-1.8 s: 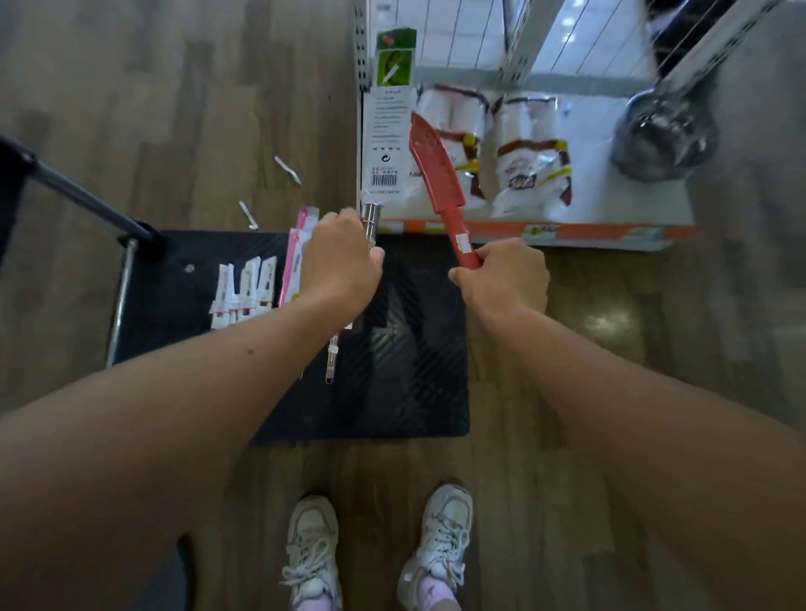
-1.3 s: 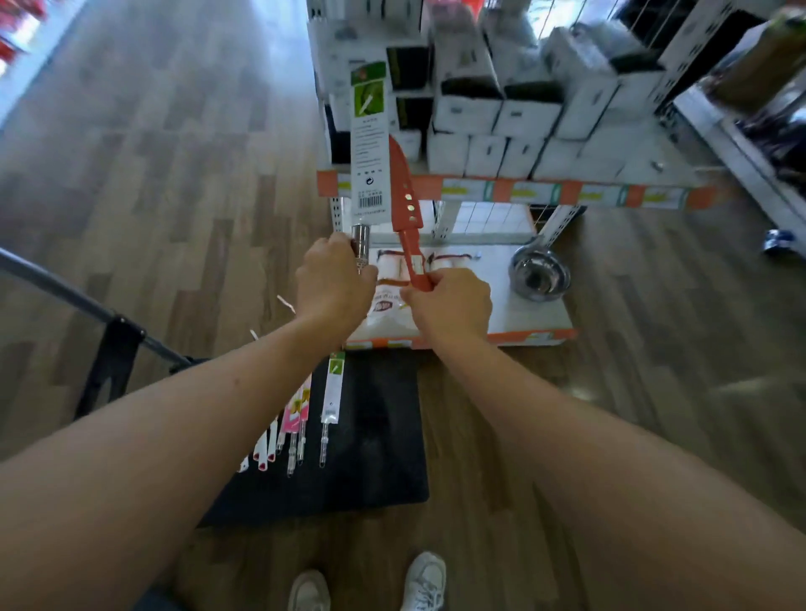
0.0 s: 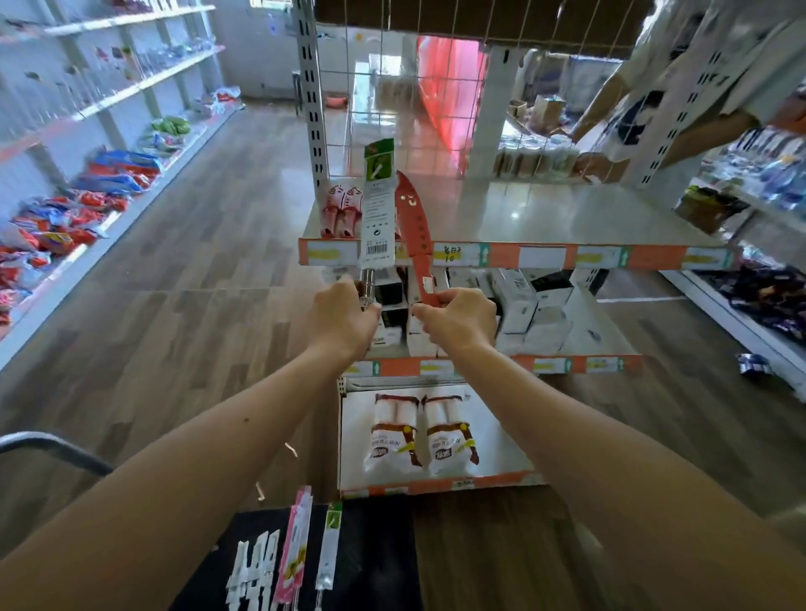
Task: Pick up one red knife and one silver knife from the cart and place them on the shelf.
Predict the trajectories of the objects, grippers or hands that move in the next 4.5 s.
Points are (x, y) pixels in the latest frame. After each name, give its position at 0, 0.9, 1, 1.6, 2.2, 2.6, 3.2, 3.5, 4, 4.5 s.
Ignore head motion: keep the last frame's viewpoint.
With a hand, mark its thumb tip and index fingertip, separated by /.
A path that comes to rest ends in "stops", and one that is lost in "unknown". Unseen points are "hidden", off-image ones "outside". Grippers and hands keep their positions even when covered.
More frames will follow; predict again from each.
red knife with sheath: (418, 242) (494, 173) (499, 175) (512, 177) (508, 181) (503, 182) (496, 185) (480, 178) (428, 188) (416, 194)
silver knife in green sleeve: (377, 227) (451, 173) (454, 179) (470, 192) (463, 202) (461, 197) (454, 203) (450, 196) stops
left hand: (377, 299)/(361, 290) (458, 207)/(445, 212) (460, 210)/(453, 218) (469, 218)/(467, 219) (473, 218)/(460, 224) (471, 218)/(468, 223) (462, 221)/(456, 222) (445, 210)/(433, 206) (401, 209)/(396, 201) (394, 214)/(390, 208)
right hand: (413, 299)/(419, 307) (493, 206)/(496, 213) (498, 207)/(501, 214) (511, 209)/(515, 215) (508, 212)/(514, 220) (501, 215)/(507, 221) (500, 216)/(507, 222) (482, 208)/(489, 215) (432, 213)/(441, 219) (418, 218)/(427, 226)

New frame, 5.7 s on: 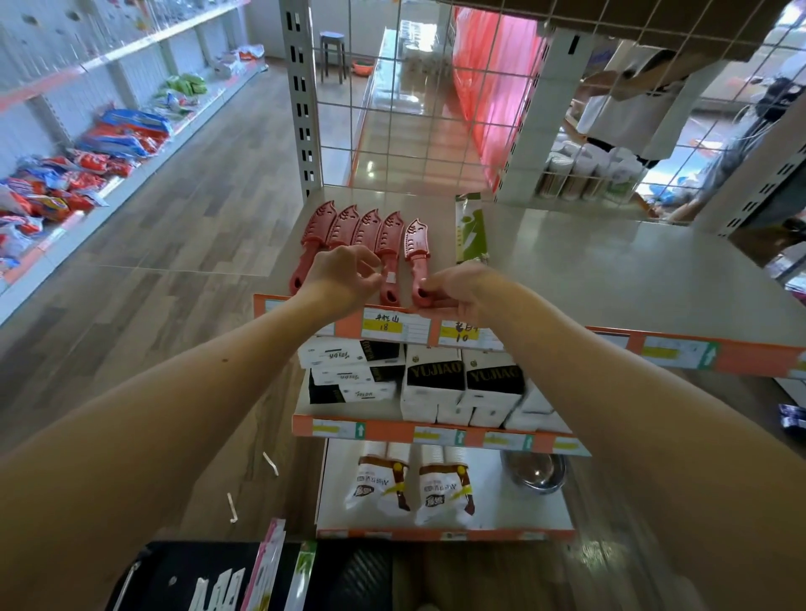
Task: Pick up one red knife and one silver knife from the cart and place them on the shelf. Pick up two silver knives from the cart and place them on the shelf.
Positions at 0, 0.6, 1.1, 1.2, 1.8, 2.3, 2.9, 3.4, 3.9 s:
left hand: (381, 272)/(379, 262) (401, 284)/(395, 268) (413, 300)/(406, 270) (412, 299)/(406, 272) (387, 287)/(380, 267) (283, 375)/(277, 339) outside outside outside
right hand: (416, 287)/(413, 293) (411, 275)/(417, 272) (408, 280)/(406, 279) (405, 281)/(405, 278) (418, 277)/(423, 257) (352, 392)/(356, 358) outside outside outside

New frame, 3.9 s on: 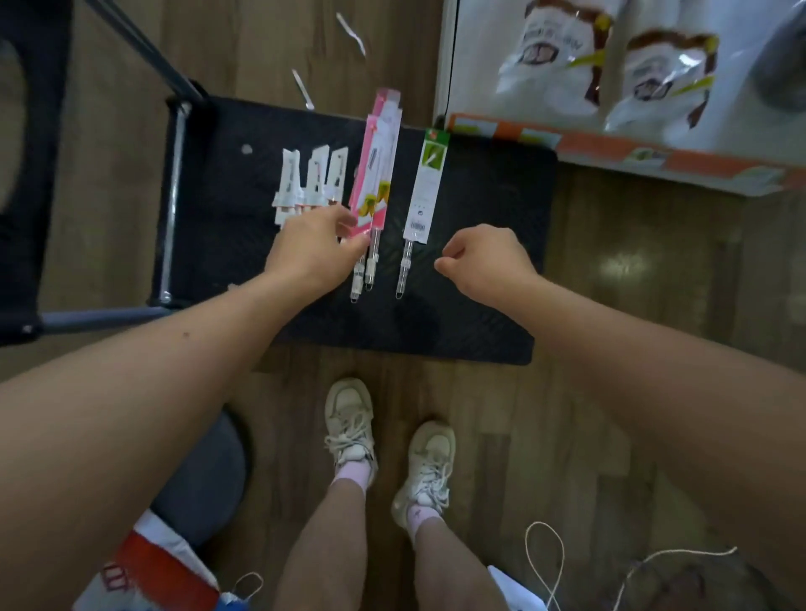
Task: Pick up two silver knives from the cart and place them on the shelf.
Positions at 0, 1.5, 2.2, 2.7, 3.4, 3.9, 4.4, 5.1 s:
silver knife in green sleeve: (421, 209) (430, 222) (438, 221) (490, 138) hidden hidden hidden hidden
knife in pink sleeve: (383, 189) (374, 187) (382, 187) (408, 75) hidden hidden hidden hidden
left hand: (371, 229)/(356, 217) (392, 273)/(374, 268) (399, 276)/(395, 267) (427, 228)/(426, 213) unknown
right hand: (434, 256)/(441, 261) (416, 287)/(423, 288) (424, 283)/(430, 283) (471, 243)/(476, 232) unknown

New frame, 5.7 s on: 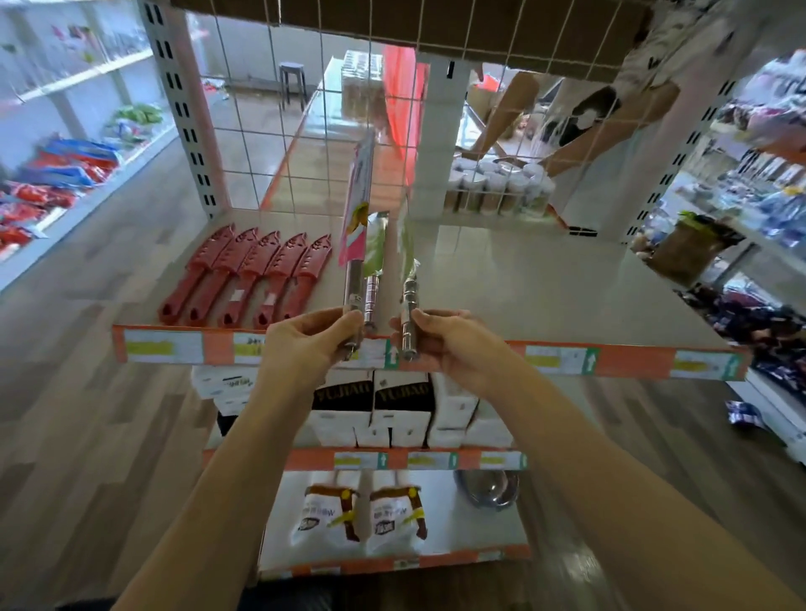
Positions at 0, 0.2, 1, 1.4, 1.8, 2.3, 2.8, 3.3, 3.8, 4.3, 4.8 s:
knife in pink sleeve: (356, 237) (355, 234) (350, 237) (349, 242) (355, 243) (409, 251) (470, 260) (463, 271) stops
left hand: (360, 310)/(361, 311) (358, 296)/(358, 298) (351, 290)/(350, 291) (350, 294)/(350, 295) (358, 294)/(357, 295) (419, 297)/(417, 303) (491, 301)/(490, 307) (492, 308)/(474, 309) (479, 301)/(456, 292) (439, 394)/(424, 388) outside
right hand: (405, 317)/(394, 319) (403, 302)/(392, 301) (396, 296)/(397, 300) (396, 299)/(407, 305) (396, 298)/(407, 307) (456, 287)/(460, 295) (523, 284)/(521, 292) (536, 295)/(532, 300) (533, 295)/(526, 293) (489, 423)/(483, 412) outside

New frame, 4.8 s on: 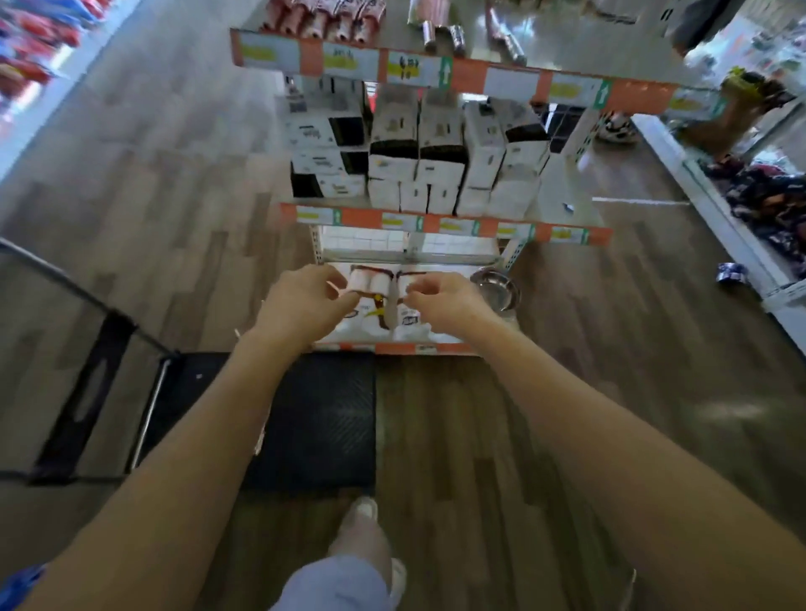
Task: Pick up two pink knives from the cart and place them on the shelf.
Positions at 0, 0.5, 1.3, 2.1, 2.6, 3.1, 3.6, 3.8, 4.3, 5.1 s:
knife in pink sleeve: hidden (257, 384) (257, 384) (261, 395) (248, 368) (217, 284) (219, 190) (295, 160) (507, 92) outside
knife in pink sleeve: hidden (264, 400) (264, 400) (273, 405) (266, 370) (248, 300) (287, 227) (368, 205) (567, 137) (589, 17)
left hand: (357, 289)/(345, 282) (169, 360)/(169, 358) (238, 414)/(238, 413) (257, 425)/(253, 422) (252, 402)/(249, 403) (217, 342)/(215, 341) (211, 311)/(208, 283) (284, 288)/(280, 265) (512, 198)/(506, 195) (553, 43)/(537, 64)
right hand: (407, 290)/(400, 291) (216, 372)/(224, 376) (250, 423)/(258, 428) (272, 431)/(278, 434) (260, 398)/(269, 399) (231, 344)/(245, 348) (242, 307)/(263, 321) (319, 284)/(341, 289) (550, 202)/(556, 209) (590, 47)/(592, 68)

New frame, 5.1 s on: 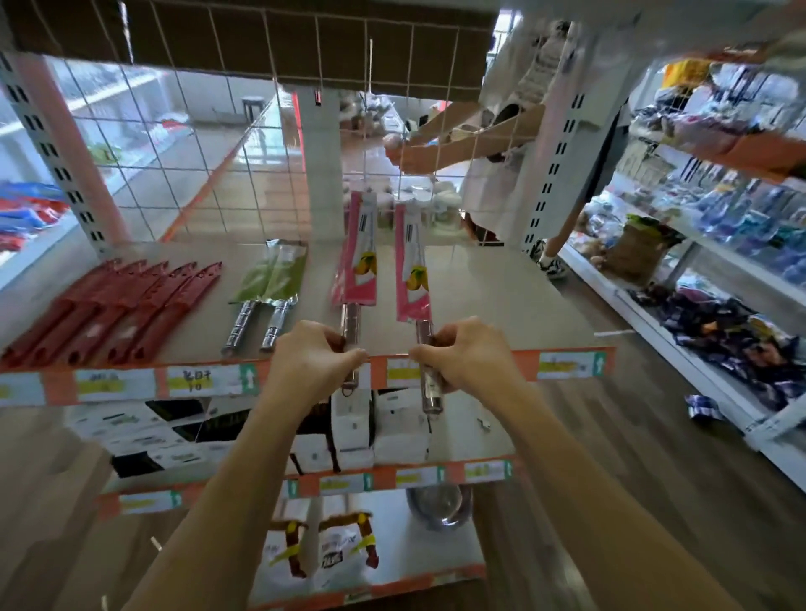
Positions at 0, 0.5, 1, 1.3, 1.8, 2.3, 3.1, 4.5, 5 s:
knife in pink sleeve: (358, 280) (360, 276) (365, 269) (368, 281) (383, 284) (391, 286) (376, 277) (377, 281) (372, 287)
knife in pink sleeve: (416, 296) (404, 283) (409, 283) (411, 284) (418, 286) (423, 289) (402, 288) (398, 283) (395, 286)
left hand: (364, 345)/(352, 366) (366, 327)/(358, 342) (351, 310)/(343, 327) (344, 310)/(339, 307) (362, 328)/(365, 302) (386, 312)/(385, 307) (384, 302)/(378, 303) (385, 298)/(374, 297) (364, 314)/(352, 295)
right hand: (412, 345)/(423, 360) (399, 319)/(414, 331) (405, 317)/(418, 328) (406, 317)/(420, 329) (414, 317)/(428, 331) (418, 316)/(434, 331) (391, 317)/(407, 328) (388, 306)/(409, 322) (395, 315)/(402, 302)

